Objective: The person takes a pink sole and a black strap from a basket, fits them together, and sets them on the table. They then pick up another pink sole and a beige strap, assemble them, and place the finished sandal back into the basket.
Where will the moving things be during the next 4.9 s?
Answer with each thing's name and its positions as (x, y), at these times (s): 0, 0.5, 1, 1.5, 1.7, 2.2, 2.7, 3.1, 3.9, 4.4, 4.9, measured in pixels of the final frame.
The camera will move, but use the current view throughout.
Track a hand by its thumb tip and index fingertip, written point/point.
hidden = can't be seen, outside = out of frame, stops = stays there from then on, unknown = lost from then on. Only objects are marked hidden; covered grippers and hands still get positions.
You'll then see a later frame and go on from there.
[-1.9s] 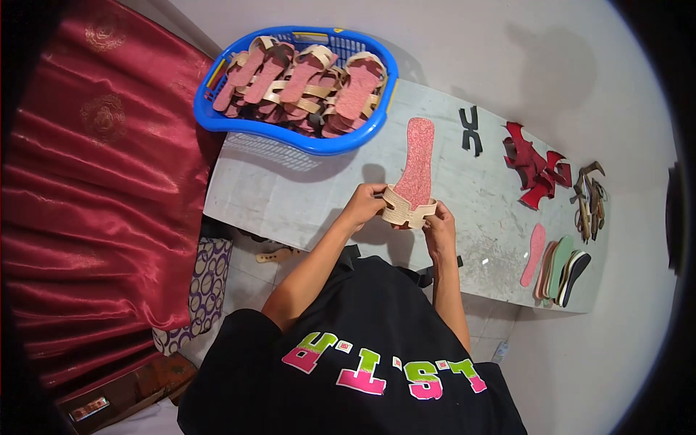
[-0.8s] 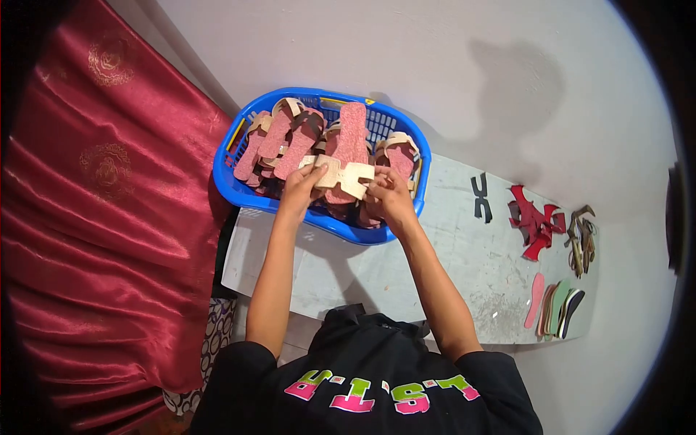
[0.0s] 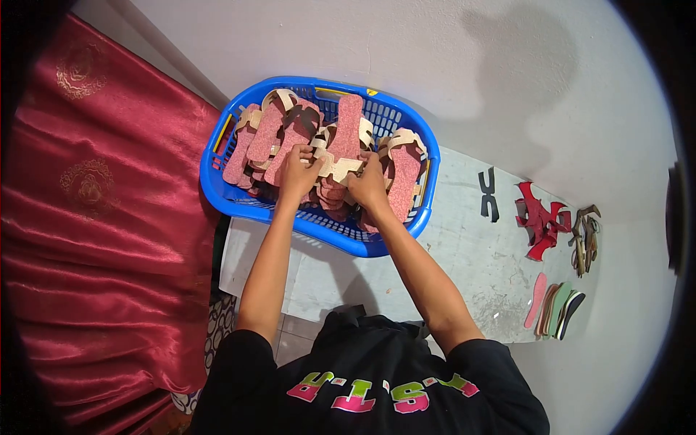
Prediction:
pink sole: (536, 300) (536, 300) (536, 300) (536, 300) (536, 300) (536, 300) (536, 300) (536, 300) (538, 299) (527, 287) (476, 262)
left hand: (323, 159)/(310, 150) (328, 164)/(317, 157) (323, 167)/(311, 155) (402, 274)/(404, 266) (429, 300)/(433, 285) (472, 303)/(480, 279) (473, 302)/(475, 276) (471, 302)/(474, 276) (533, 308)/(543, 298) (521, 306)/(533, 290) (469, 288)/(475, 269)
right hand: (352, 172)/(363, 153) (357, 180)/(366, 154) (357, 181)/(364, 151) (425, 254)/(428, 227) (455, 284)/(464, 263) (479, 305)/(493, 286) (480, 306)/(492, 285) (480, 306)/(493, 285) (532, 323)/(542, 314) (526, 314)/(536, 298) (477, 291)/(486, 274)

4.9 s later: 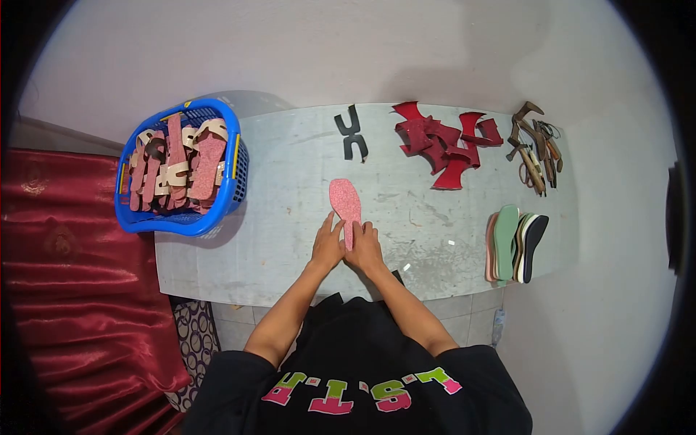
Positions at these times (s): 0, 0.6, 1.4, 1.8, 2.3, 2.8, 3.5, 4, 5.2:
black H-shaped strap: (351, 134) (351, 134) (351, 134) (353, 139) (347, 192) (352, 215) (346, 221) (342, 205) (354, 204)
left hand: (344, 242)/(344, 220) (335, 254)/(335, 219) (343, 198)/(342, 185) (357, 177)/(357, 159) (340, 215)/(338, 206) (343, 238)/(342, 231) (331, 242)/(331, 246) (316, 205)/(313, 194) (345, 224)/(331, 200)
right hand: (345, 245)/(355, 223) (349, 254)/(349, 218) (360, 175)/(368, 165) (361, 163)/(367, 150) (368, 220)/(372, 212) (370, 236)/(374, 232) (364, 243)/(366, 241) (366, 207)/(368, 196) (358, 220)/(369, 210)

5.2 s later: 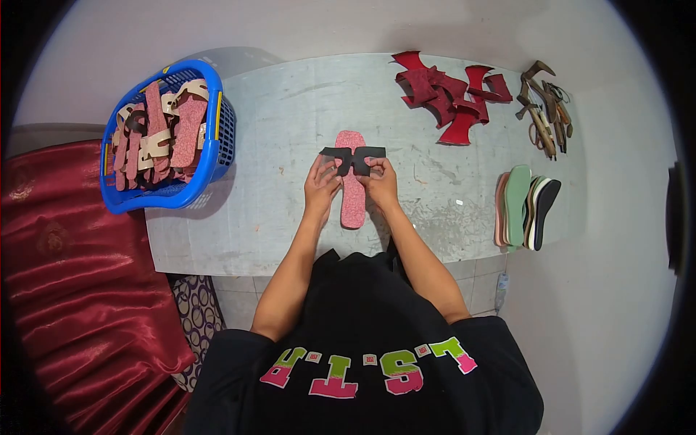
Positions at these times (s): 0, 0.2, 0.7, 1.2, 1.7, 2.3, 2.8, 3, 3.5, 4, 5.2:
pink sole: (352, 181) (353, 186) (348, 188) (350, 197) (347, 199) (353, 204) (359, 211) (359, 211) (357, 211) (353, 212) (316, 227)
black H-shaped strap: (352, 160) (355, 165) (349, 169) (351, 178) (346, 181) (352, 187) (359, 196) (359, 197) (359, 198) (355, 198) (310, 212)
left hand: (344, 181)/(327, 156) (344, 188)/(332, 165) (334, 190)/(328, 178) (319, 180)/(311, 166) (320, 178)/(325, 173) (337, 188)/(335, 181) (340, 195)/(343, 190) (340, 195)/(343, 190) (338, 196)/(342, 190) (335, 195)/(343, 188) (283, 207)/(292, 205)
right hand: (357, 177)/(370, 165) (358, 182)/(376, 169) (355, 193)/(365, 165) (357, 198)/(372, 172) (354, 202)/(368, 176) (363, 207)/(369, 183) (373, 198)/(376, 189) (374, 199)/(377, 188) (375, 198)/(373, 189) (370, 201)/(369, 192) (327, 209)/(324, 200)

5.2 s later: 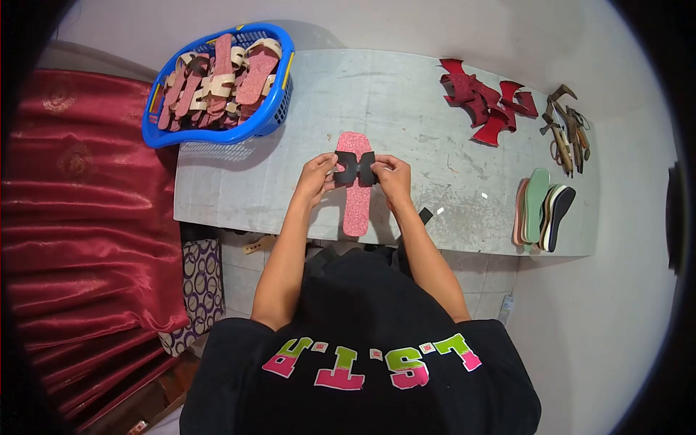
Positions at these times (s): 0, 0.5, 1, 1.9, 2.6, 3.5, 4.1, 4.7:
pink sole: (357, 187) (287, 190) (194, 131) (163, 127) (152, 111) (160, 107) stops
black H-shaped strap: (357, 169) (273, 176) (174, 130) (149, 114) (146, 95) (154, 92) stops
left hand: (335, 155)/(341, 158) (259, 181)/(260, 173) (147, 124)/(163, 119) (142, 128)/(136, 116) (144, 102)/(141, 91) (146, 100)/(143, 88) (148, 101)/(143, 90) (150, 103)/(145, 90)
right hand: (374, 166)/(372, 159) (289, 166)/(289, 162) (174, 115)/(173, 108) (160, 110)/(160, 109) (164, 103)/(167, 99) (162, 101)/(165, 91) (165, 99)/(170, 92) (155, 101)/(164, 90)

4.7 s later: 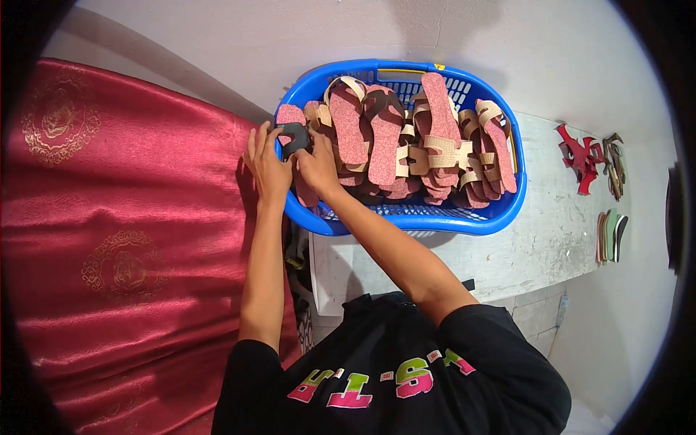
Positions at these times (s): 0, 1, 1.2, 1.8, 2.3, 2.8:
left hand: (288, 153)/(279, 128) (290, 160)/(276, 130) (292, 160)/(277, 130) (296, 165)/(273, 134) (328, 190)/(307, 166) (395, 281)/(395, 266)
right hand: (302, 150)/(312, 132) (290, 154)/(313, 132) (292, 156)/(314, 131) (296, 164)/(313, 137) (329, 179)/(329, 158) (433, 266)/(431, 255)

